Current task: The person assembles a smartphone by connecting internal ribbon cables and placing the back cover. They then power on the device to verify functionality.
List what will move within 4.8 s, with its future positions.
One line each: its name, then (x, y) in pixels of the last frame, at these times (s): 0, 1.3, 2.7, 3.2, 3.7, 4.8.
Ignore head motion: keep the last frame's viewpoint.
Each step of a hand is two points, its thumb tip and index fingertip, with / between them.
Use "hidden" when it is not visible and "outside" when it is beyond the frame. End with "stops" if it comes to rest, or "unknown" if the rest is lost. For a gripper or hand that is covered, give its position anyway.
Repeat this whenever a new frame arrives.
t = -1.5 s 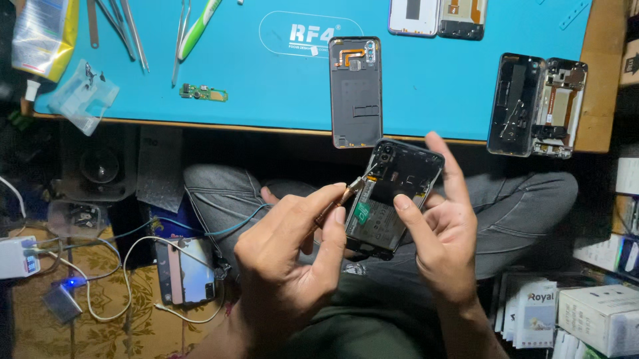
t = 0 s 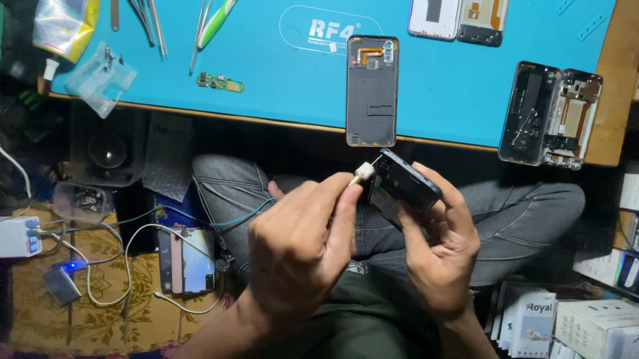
black smartphone body with battery: (401, 191) (400, 186) (403, 183) (403, 187) (418, 193) (414, 178)
copper precision screwdriver: (354, 181) (387, 209) (368, 231) (367, 222) (363, 201) (377, 181)
left hand: (352, 187)/(352, 179) (384, 217)/(388, 205) (387, 226)/(389, 221) (378, 222)/(381, 210) (360, 205)/(365, 192) (367, 188)/(360, 209)
right hand: (397, 207)/(420, 170) (412, 214)/(403, 206) (425, 206)/(420, 201) (419, 210)/(446, 150) (412, 201)/(437, 170) (412, 195)/(438, 160)

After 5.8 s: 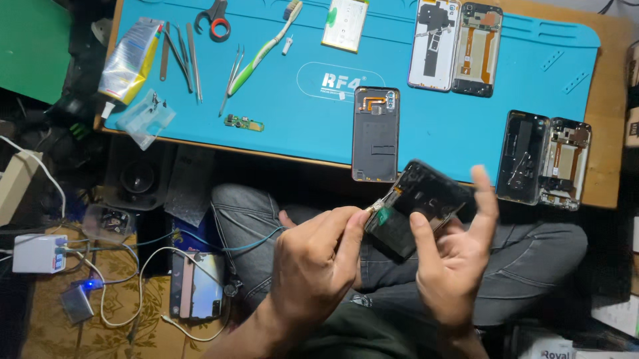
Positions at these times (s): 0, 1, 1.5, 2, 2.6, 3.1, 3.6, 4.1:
black smartphone body with battery: (414, 209) (398, 212) (405, 210) (398, 226) (388, 243) (395, 228) (399, 229) (408, 223)
copper precision screwdriver: (369, 211) (360, 246) (364, 245) (349, 238) (338, 235) (348, 227) (354, 223) (368, 213)
left hand: (360, 216)/(364, 223) (369, 246)/(367, 235) (371, 246)/(371, 237) (350, 241)/(354, 221) (340, 234)/(348, 225) (346, 230)/(352, 205) (367, 232)/(353, 186) (377, 225)/(370, 190)
right hand: (416, 216)/(482, 170) (411, 223)/(399, 228) (410, 224)/(400, 228) (407, 230)/(452, 171) (392, 245)/(406, 211) (391, 244)/(405, 211) (396, 239)/(410, 207) (405, 236)/(422, 204)

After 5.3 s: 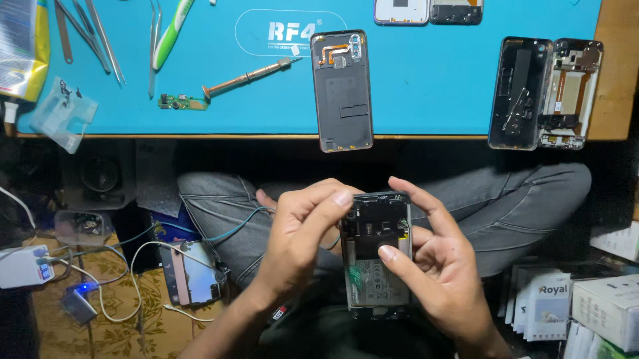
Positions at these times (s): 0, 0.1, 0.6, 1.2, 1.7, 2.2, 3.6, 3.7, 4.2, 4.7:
black smartphone body with battery: (377, 254) (378, 259) (396, 234) (426, 120) (420, 117) (435, 133) (378, 177) (377, 175) (387, 171) (408, 175)
black and red phone back cover: (341, 91) (341, 91) (341, 91) (341, 91) (341, 91) (347, 93) (306, 175) (308, 185) (342, 193) (345, 243)
left hand: (347, 193)/(372, 209) (347, 203)/(374, 210) (363, 217)/(367, 197) (344, 120)/(338, 103) (303, 100)/(296, 100) (338, 140)/(327, 159) (295, 221)/(292, 163) (310, 224)/(294, 163) (352, 234)/(325, 171) (291, 255)/(378, 262)
right hand: (383, 249)/(394, 180) (384, 252)/(396, 183) (409, 225)/(422, 166) (433, 109)/(455, 76) (427, 103)/(449, 74) (456, 126)/(502, 75) (372, 189)/(374, 199) (375, 185)/(372, 202) (368, 191)/(431, 126) (413, 192)/(426, 145)

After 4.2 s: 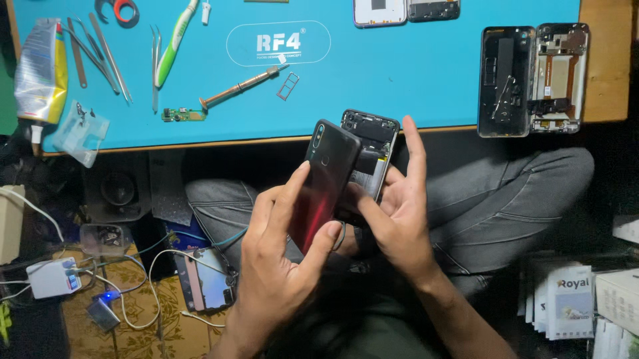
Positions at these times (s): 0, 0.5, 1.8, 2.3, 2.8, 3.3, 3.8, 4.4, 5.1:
black smartphone body with battery: (367, 165) (390, 167) (378, 185) stops
black and red phone back cover: (323, 186) (330, 235) (353, 196) (352, 195) (352, 197) (352, 198) (352, 202) stops
left hand: (333, 225)/(304, 166) (277, 247)/(362, 252) (368, 239)/(336, 182) (370, 237)/(335, 179) (370, 239)/(335, 182) (370, 241)/(335, 183) (370, 243)/(333, 186) stops
right hand: (350, 185)/(408, 119) (394, 183)/(406, 138) (373, 182)/(384, 142) (373, 183)/(370, 152) (374, 182)/(371, 154) (378, 179)/(369, 155) (378, 179)/(364, 150) (375, 178)/(362, 152) (371, 180)/(361, 152)

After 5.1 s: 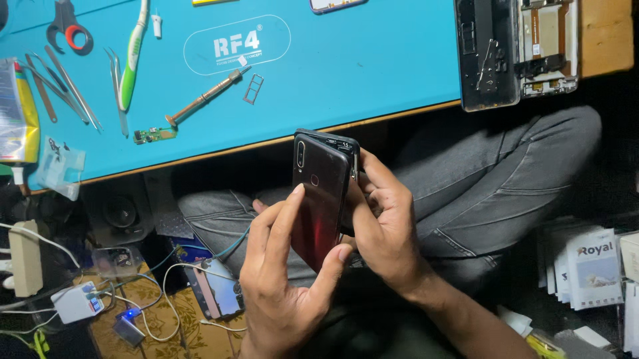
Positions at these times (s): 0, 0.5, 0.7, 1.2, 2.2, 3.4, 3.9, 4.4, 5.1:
black smartphone body with battery: (350, 184) (352, 187) (350, 183) (346, 192) (341, 195) (330, 198) (341, 185) (329, 197) (321, 203)
black and red phone back cover: (318, 203) (320, 206) (318, 206) (312, 207) (306, 206) (291, 204) (309, 198) (324, 197) (318, 203)
left hand: (344, 245)/(296, 190) (345, 248)/(295, 194) (342, 251)/(295, 198) (337, 252)/(288, 200) (330, 255)/(282, 201) (286, 244)/(285, 192) (332, 237)/(283, 190) (350, 231)/(301, 193) (343, 244)/(292, 200)
right hand: (343, 177)/(329, 148) (350, 176)/(335, 154) (351, 181)/(339, 156) (355, 173)/(336, 160) (352, 179)/(337, 158) (329, 210)/(339, 144) (331, 211)/(333, 151) (340, 188)/(352, 148) (328, 198)/(341, 152)

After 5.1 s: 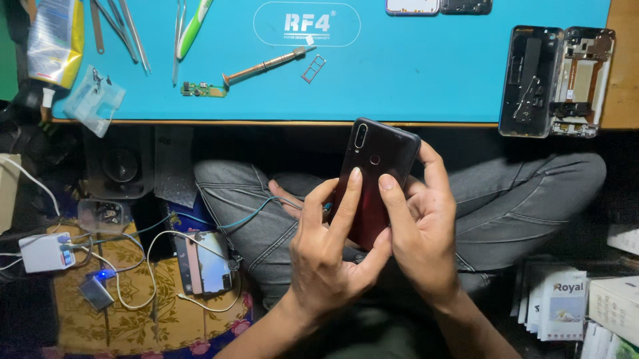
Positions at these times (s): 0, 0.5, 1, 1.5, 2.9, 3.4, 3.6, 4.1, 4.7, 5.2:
black smartphone body with battery: (375, 185) (382, 197) (355, 229) (395, 168) (389, 194) (381, 182) (377, 185) (381, 199) (386, 194) (338, 193)
black and red phone back cover: (372, 184) (382, 197) (355, 229) (395, 168) (389, 189) (384, 173) (378, 178) (387, 184) (385, 183) (348, 167)
left hand: (386, 228)/(354, 175) (351, 196)/(328, 151) (357, 172)/(365, 174) (386, 264)/(382, 179) (367, 192)/(363, 181) (365, 201)/(363, 163) (349, 189)/(356, 167) (366, 203)/(360, 182) (363, 210)/(343, 144) (328, 171)/(315, 138)
right hand: (384, 181)/(401, 142) (398, 184)/(403, 149) (369, 211)/(370, 162) (416, 144)/(430, 101) (402, 207)/(419, 189) (398, 195)/(409, 164) (393, 201)/(404, 176) (407, 203)/(420, 155) (422, 196)/(437, 177) (368, 227)/(371, 171)

